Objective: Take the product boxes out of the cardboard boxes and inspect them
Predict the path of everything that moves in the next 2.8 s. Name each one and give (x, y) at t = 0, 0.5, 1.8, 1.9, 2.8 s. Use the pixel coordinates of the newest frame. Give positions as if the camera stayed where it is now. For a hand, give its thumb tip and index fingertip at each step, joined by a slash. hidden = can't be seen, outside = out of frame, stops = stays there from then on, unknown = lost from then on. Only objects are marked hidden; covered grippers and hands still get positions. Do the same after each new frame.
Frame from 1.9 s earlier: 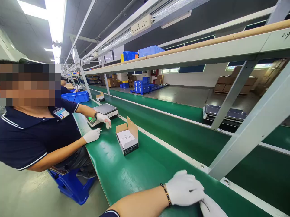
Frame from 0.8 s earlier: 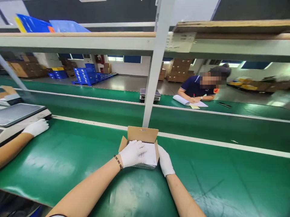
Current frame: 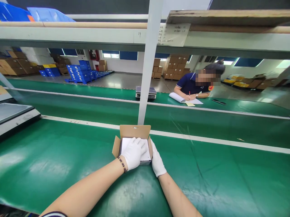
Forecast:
black and white product box: (134, 148) (135, 148) (136, 149) (138, 144) (140, 138)
left hand: (141, 158)/(145, 150) (133, 147)/(137, 139) (126, 145)/(132, 143) (132, 142)/(133, 140) (135, 143)/(135, 137)

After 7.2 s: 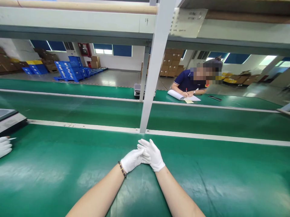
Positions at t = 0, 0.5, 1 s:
left hand: (145, 148)/(149, 156) (143, 146)/(147, 152) (144, 145)/(149, 148)

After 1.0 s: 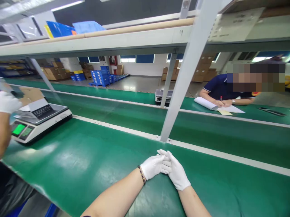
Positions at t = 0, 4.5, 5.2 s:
black and white product box: (36, 108) (175, 172) (175, 172)
left hand: (166, 155)/(171, 160) (159, 162)/(163, 155) (176, 187)/(174, 176)
right hand: (167, 150)/(160, 150) (173, 166)/(178, 149) (186, 147)/(180, 140)

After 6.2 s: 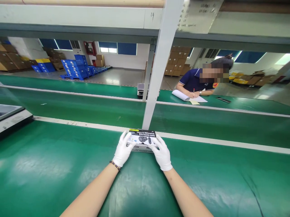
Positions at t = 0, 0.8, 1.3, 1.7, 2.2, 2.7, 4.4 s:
black and white product box: (142, 141) (141, 141) (139, 141) (139, 140) (151, 149) (257, 171) hidden
black and white product box: hidden outside outside outside hidden hidden (139, 154)
left hand: (133, 141)/(130, 134) (133, 141)/(129, 131) (134, 140)/(132, 130) (134, 140)/(133, 130) (139, 147)/(141, 140) (143, 152)/(147, 148) unknown
right hand: (149, 144)/(150, 138) (145, 149)/(140, 144) (143, 147)/(140, 148) (142, 146)/(140, 148) (139, 150)/(138, 145) (188, 153)/(184, 149) (158, 146)/(153, 138)

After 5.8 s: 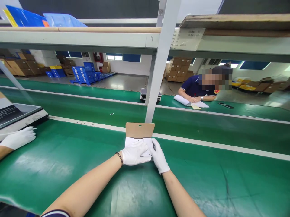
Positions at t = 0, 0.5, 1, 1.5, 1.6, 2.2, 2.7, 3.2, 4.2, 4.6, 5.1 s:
black and white product box: (139, 145) (139, 148) (146, 141) (146, 140) (147, 140) (147, 140) (146, 139) (147, 140) (149, 140) (193, 154) (280, 174)
left hand: (150, 157)/(149, 152) (143, 157)/(147, 151) (138, 138)/(135, 133) (138, 141)/(139, 137) (139, 141)/(139, 137) (142, 141)/(140, 135) (138, 140)/(138, 135) (139, 138)/(134, 131) (139, 139)/(138, 132) (143, 144)/(147, 143) (98, 136)/(94, 134)
right hand: (150, 143)/(151, 135) (150, 147)/(150, 147) (156, 143)/(155, 138) (156, 143)/(153, 140) (156, 144)/(153, 141) (155, 144)/(152, 141) (153, 146)/(151, 143) (147, 146)/(143, 147) (146, 143)/(143, 141) (175, 154)/(171, 151) (162, 154)/(158, 150)

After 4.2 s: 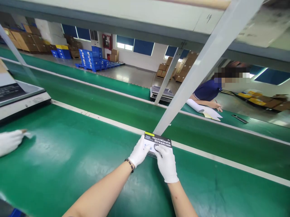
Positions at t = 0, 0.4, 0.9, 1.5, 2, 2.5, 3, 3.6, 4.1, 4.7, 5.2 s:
black and white product box: (157, 145) (209, 173) outside stops
black and white product box: (8, 86) (8, 86) (8, 86) (118, 149) (160, 158) (156, 154) (162, 153) (162, 160) (160, 150) (158, 148) (158, 148)
left hand: (151, 146)/(148, 136) (155, 153)/(157, 150) (107, 137)/(102, 132) (140, 161)/(139, 155) (168, 169)/(166, 163) (143, 149)/(142, 138) (163, 170)/(163, 158) (165, 168)/(166, 161) (147, 143)/(148, 140) (147, 147)/(148, 140) (145, 144)/(145, 137)
right hand: (157, 151)/(154, 148) (189, 169)/(184, 164) (173, 165)/(167, 160) (169, 163)/(163, 160) (172, 161)/(170, 148) (162, 158)/(155, 154) (163, 157)/(156, 154) (170, 151)/(167, 145) (166, 152)/(167, 145) (165, 154)/(162, 147) (163, 156)/(160, 149)

